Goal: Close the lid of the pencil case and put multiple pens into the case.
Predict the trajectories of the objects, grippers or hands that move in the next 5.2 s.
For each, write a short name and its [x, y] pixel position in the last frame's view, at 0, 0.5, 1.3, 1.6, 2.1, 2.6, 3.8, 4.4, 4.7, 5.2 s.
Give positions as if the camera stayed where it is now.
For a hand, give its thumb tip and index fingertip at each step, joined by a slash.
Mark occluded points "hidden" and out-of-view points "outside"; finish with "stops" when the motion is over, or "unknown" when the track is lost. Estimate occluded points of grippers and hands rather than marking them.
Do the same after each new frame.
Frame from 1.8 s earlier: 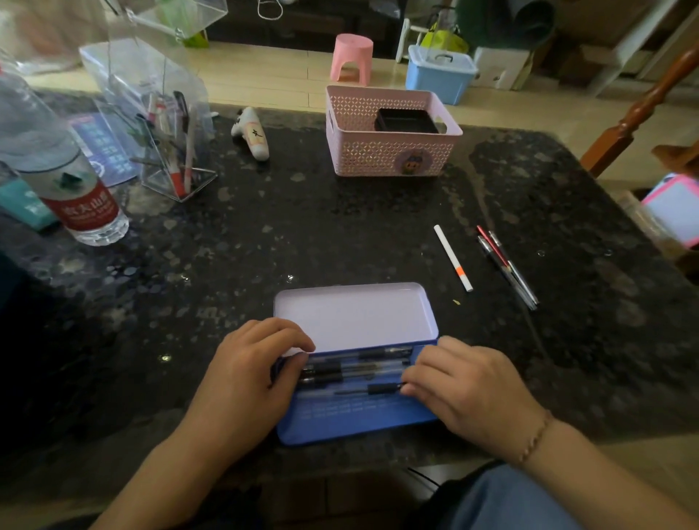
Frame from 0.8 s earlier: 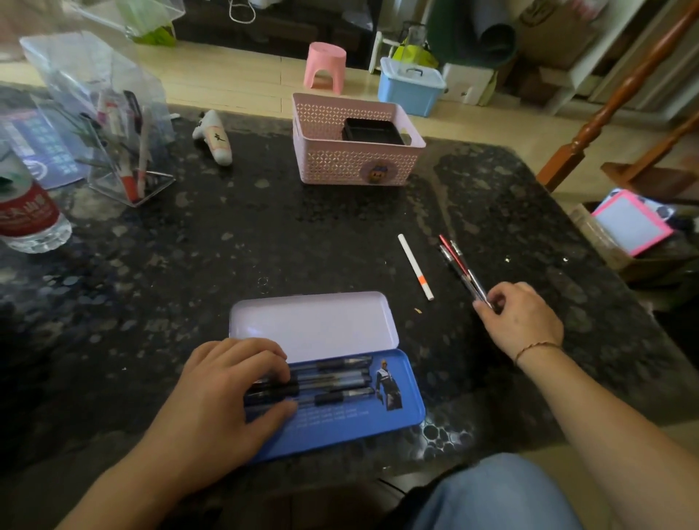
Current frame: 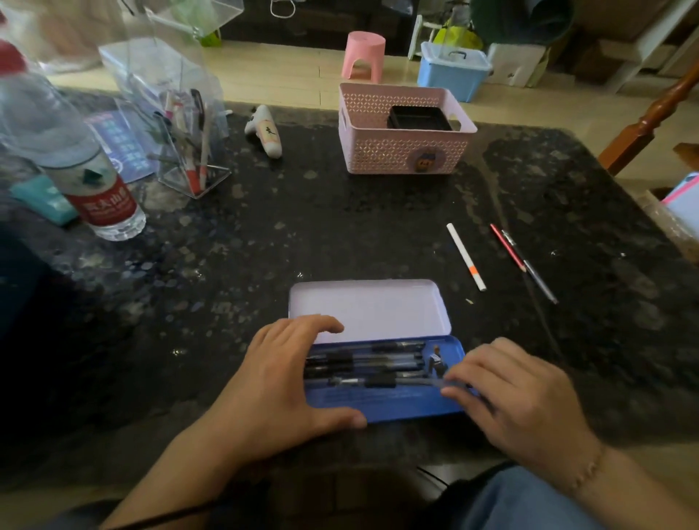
blue tin pencil case: [379, 377] [375, 378] [384, 376] [376, 380] [375, 380] [393, 355] [392, 356] [396, 350] [388, 355] [391, 354]
clear pen with black grip: [371, 381] [370, 378] [383, 356] stops
clear pen with black grip: [399, 381] [368, 387] [375, 367] stops
clear pen with black grip: [530, 269] [530, 269] [536, 255] [372, 377] [356, 401] [379, 370] stops
white marker with orange band: [466, 257] [466, 257] [466, 257] [466, 257] [466, 257] [466, 257] [410, 382] [410, 368] stops
short red pencil: [508, 248] [508, 248] [508, 248] [508, 248] [508, 248] [506, 248] [513, 249] [497, 252] [392, 372] [387, 377]
left hand: [369, 429]/[352, 332] [350, 405]/[346, 389] [333, 369]/[337, 357] [315, 347]/[325, 323] [352, 446]/[366, 376] [367, 412]/[372, 322] [373, 406]/[368, 300] [376, 387]/[364, 298] [313, 297]/[301, 279] [305, 291]/[316, 277]
right hand: [441, 380]/[450, 376] [406, 386]/[418, 380] [549, 283]/[553, 287] [443, 386]/[441, 381] [406, 401]/[403, 394] [507, 259]/[523, 252] [430, 382]/[428, 379] [515, 270]/[515, 274] [426, 367]/[433, 366] [426, 372]/[437, 339]

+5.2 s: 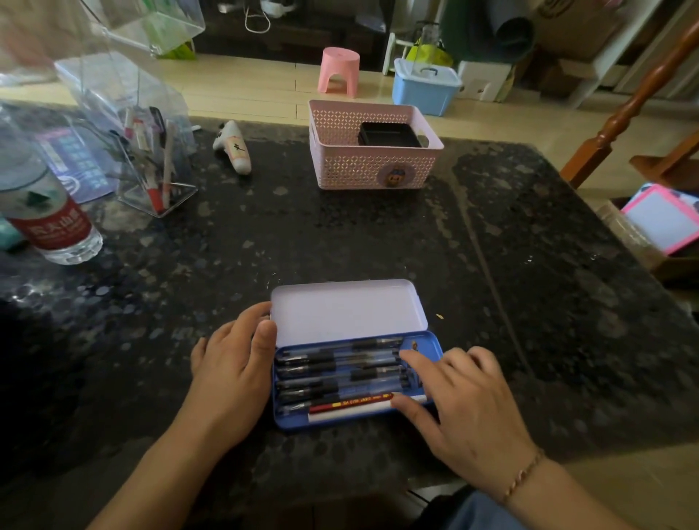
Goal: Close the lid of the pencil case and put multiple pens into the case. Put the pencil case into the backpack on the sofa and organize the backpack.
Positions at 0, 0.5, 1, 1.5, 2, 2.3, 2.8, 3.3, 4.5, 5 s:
blue tin pencil case: [358, 377] [362, 377] [364, 376] [363, 375] [364, 377] [375, 320] [460, 148] hidden hidden hidden
left hand: [265, 318]/[282, 299] [253, 310]/[285, 295] [167, 345]/[249, 297] [310, 385]/[263, 408] [312, 382]/[275, 401] [320, 327]/[288, 348] [387, 147]/[367, 119] unknown
right hand: [395, 394]/[407, 358] [437, 342]/[435, 324] [516, 322]/[473, 296] [435, 368]/[444, 373] [436, 370]/[438, 365] [437, 311]/[446, 309] [529, 150]/[536, 162] unknown

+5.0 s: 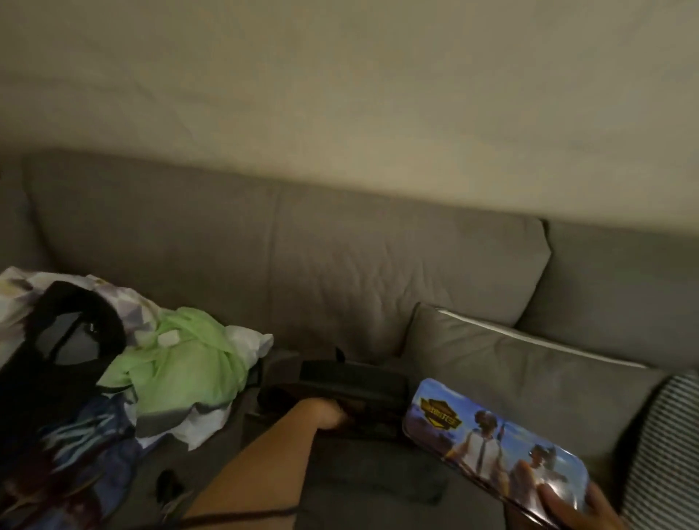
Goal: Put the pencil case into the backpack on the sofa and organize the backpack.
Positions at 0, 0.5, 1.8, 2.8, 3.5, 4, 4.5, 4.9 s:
blue tin pencil case: [481, 463] [493, 435] [474, 469] [387, 361] [375, 361] [366, 361] hidden hidden
dark gray backpack: [355, 432] [350, 430] [349, 414] [360, 403] [355, 399] [350, 405] [359, 397] [353, 409]
left hand: [360, 410]/[347, 401] [349, 406]/[347, 414] [359, 374]/[368, 368] [323, 401]/[355, 336] [336, 384]/[364, 336] [334, 388]/[349, 382] [342, 368]/[343, 365] [340, 376]/[339, 374]

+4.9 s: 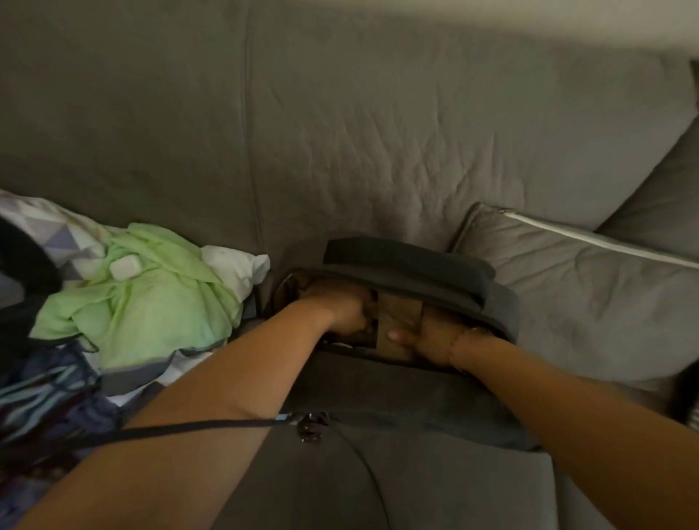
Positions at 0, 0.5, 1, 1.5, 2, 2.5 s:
dark gray backpack: [395, 355] [400, 378] [401, 378] [402, 376] [409, 370] [399, 363]
left hand: [373, 313]/[369, 309] [384, 349]/[377, 329] [378, 343]/[380, 327] [386, 342]/[384, 321] [218, 311]/[237, 318] [268, 347]/[276, 339]
right hand: [381, 335]/[392, 296] [387, 333]/[395, 316] [384, 337]/[399, 321] [388, 346]/[404, 319] [619, 372]/[560, 352] [498, 378]/[484, 375]

